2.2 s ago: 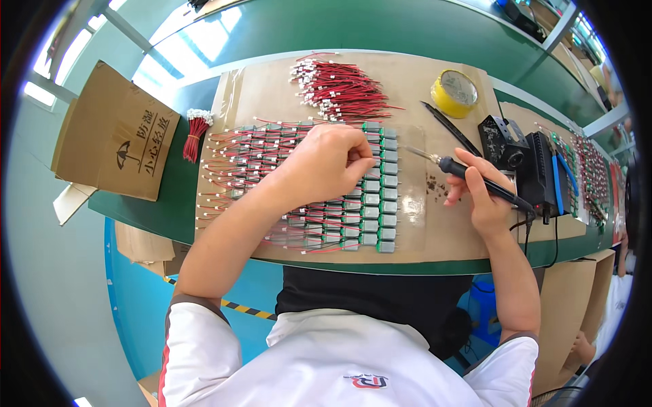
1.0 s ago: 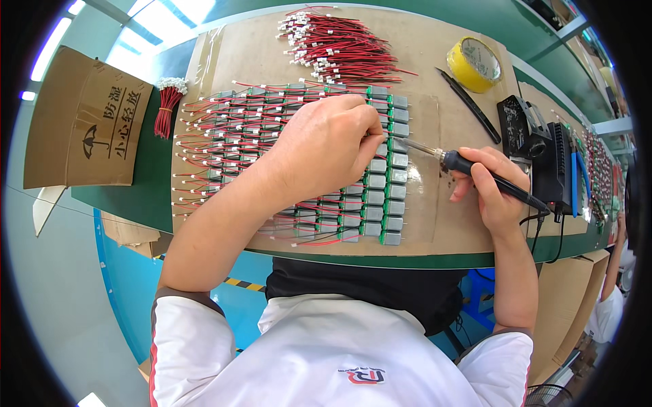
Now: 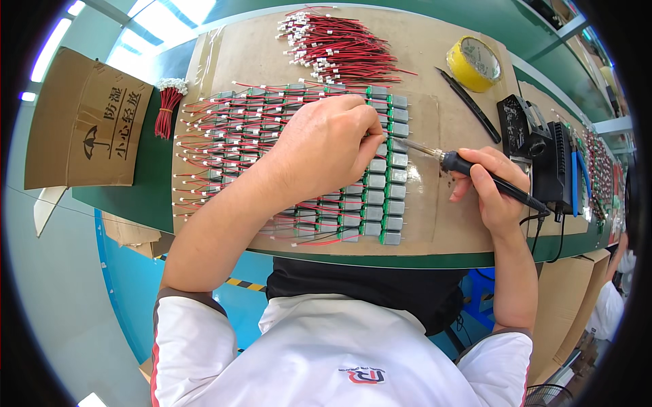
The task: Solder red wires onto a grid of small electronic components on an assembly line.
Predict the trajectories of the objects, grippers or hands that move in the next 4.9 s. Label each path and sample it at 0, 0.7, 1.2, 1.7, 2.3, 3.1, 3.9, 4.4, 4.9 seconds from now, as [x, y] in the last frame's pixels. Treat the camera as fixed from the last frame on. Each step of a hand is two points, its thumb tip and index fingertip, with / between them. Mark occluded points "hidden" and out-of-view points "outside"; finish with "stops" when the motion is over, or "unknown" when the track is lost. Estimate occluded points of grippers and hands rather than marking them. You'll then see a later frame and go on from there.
red and black connector wire: [384, 134] [384, 133] [384, 133] [384, 133] [371, 139] [367, 144] [369, 144] [369, 144] hidden

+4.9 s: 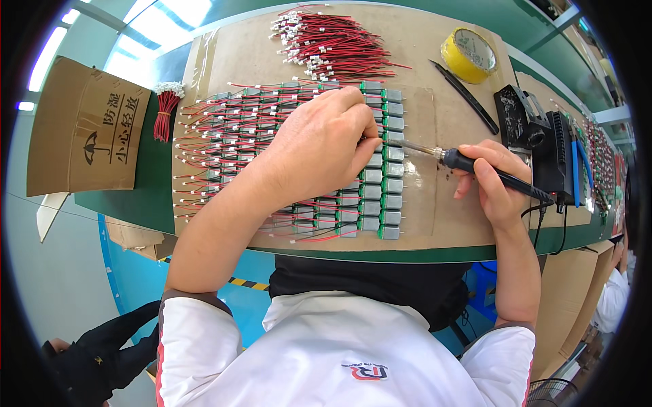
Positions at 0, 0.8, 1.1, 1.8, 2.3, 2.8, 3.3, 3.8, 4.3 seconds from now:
black soldering iron: [468, 165] [484, 155] [489, 150] [488, 150] [493, 149] [489, 153] [485, 156] [486, 163] [469, 180]
red and black connector wire: hidden hidden hidden [282, 40] [425, 167] [427, 175] [434, 178] [345, 119] [350, 142]
right hand: [479, 162]/[459, 146] [492, 150]/[476, 135] [495, 142]/[476, 129] [494, 145]/[476, 126] [460, 167]/[476, 142] [456, 171]/[476, 151] [454, 176]/[472, 157] [494, 182]/[479, 122] [475, 181]/[462, 158]

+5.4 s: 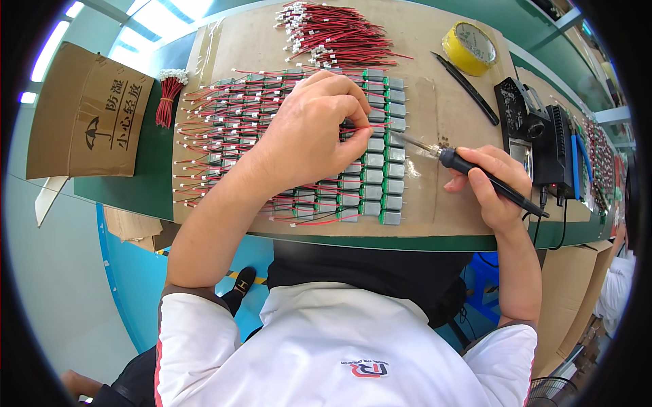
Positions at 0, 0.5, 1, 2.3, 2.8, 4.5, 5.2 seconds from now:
black soldering iron: [468, 168] [469, 167] [470, 166] [412, 118] [469, 159] [464, 190] [470, 71]
right hand: [471, 171]/[459, 148] [475, 171]/[461, 147] [476, 169]/[462, 145] [397, 133]/[393, 124] [473, 183]/[463, 127] [463, 193]/[456, 169] [456, 84]/[446, 68]

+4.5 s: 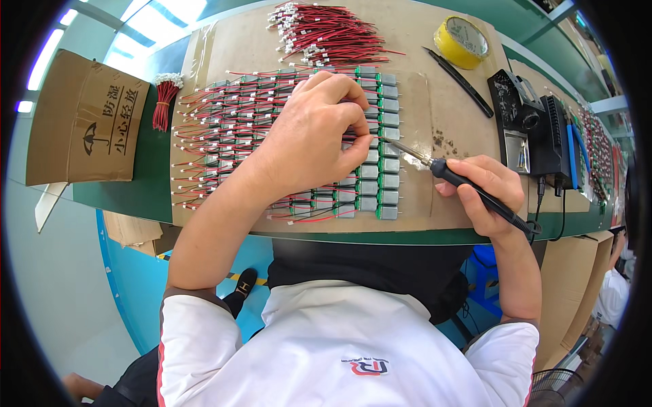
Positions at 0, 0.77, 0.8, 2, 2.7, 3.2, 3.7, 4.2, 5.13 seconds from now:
black soldering iron: [459, 182] [461, 64] [452, 55] [405, 23] [430, 125] [443, 124] [441, 136] [463, 176] [459, 185]
red and black connector wire: hidden hidden hidden [341, 42] [373, 148] [372, 142] [355, 137] stops
left hand: [361, 137]/[354, 132] [365, 138]/[354, 136] [365, 138]/[354, 136] [370, 142]/[361, 137] [375, 156]/[375, 145] [379, 157]/[383, 147] [371, 144]/[364, 138] [366, 142]/[355, 136] [365, 143]/[355, 136]
right hand: [460, 185]/[451, 162] [448, 78]/[437, 62] [439, 66]/[429, 52] [383, 47]/[378, 15] [402, 155]/[405, 125] [402, 154]/[417, 114] [417, 156]/[421, 118] [469, 182]/[461, 155] [464, 192]/[454, 166]

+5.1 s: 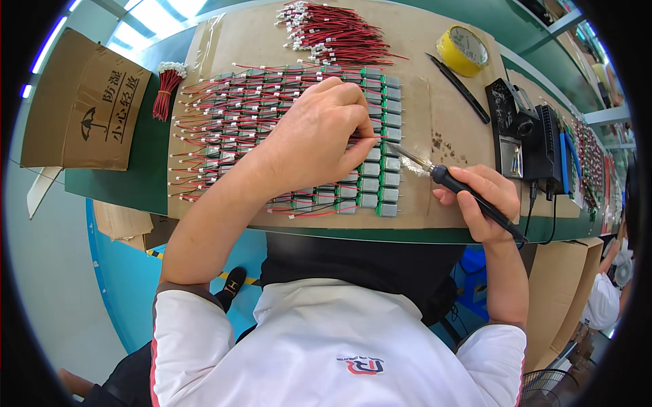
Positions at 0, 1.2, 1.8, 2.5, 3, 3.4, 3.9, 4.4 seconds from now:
black soldering iron: [456, 185] [458, 184] [461, 180] [415, 122] [416, 125] [463, 185] [449, 207] [447, 206]
right hand: [461, 192]/[452, 167] [464, 192]/[455, 164] [466, 187]/[457, 159] [394, 140]/[391, 121] [399, 141]/[393, 120] [462, 209]/[463, 155] [450, 217]/[447, 189] [447, 214]/[445, 189]

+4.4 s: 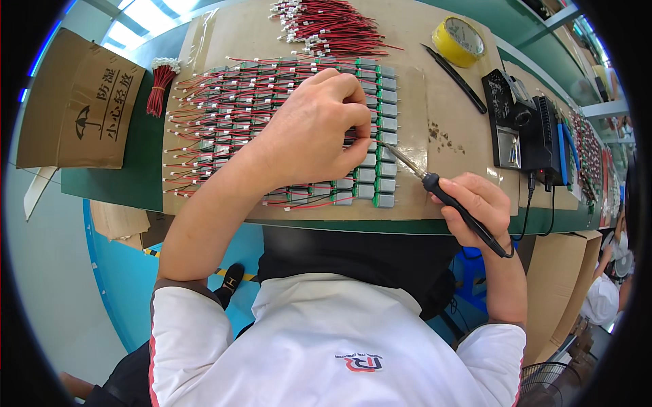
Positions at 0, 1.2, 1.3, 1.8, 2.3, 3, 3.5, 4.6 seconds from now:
black soldering iron: [445, 196] [470, 104] [453, 75] [401, 44] [435, 35] [471, 33] [457, 48] [463, 128]
red and black connector wire: hidden hidden hidden [356, 39] [388, 34] [416, 15] [402, 38] [392, 129]
red and black connector wire: hidden hidden hidden hidden hidden [380, 6] [372, 24] [383, 27]
left hand: [361, 139]/[357, 136] [361, 142]/[357, 135] [362, 141]/[357, 136] [367, 139]/[361, 135] [367, 140]/[361, 135] [376, 114]/[365, 101] [379, 18]/[373, 17] [360, 124]/[367, 112]
right hand: [445, 204]/[443, 179] [450, 124]/[447, 96] [436, 81]/[430, 63] [387, 52]/[377, 38] [417, 41]/[416, 24] [445, 33]/[452, 18] [433, 53]/[442, 40] [425, 147]/[441, 120]

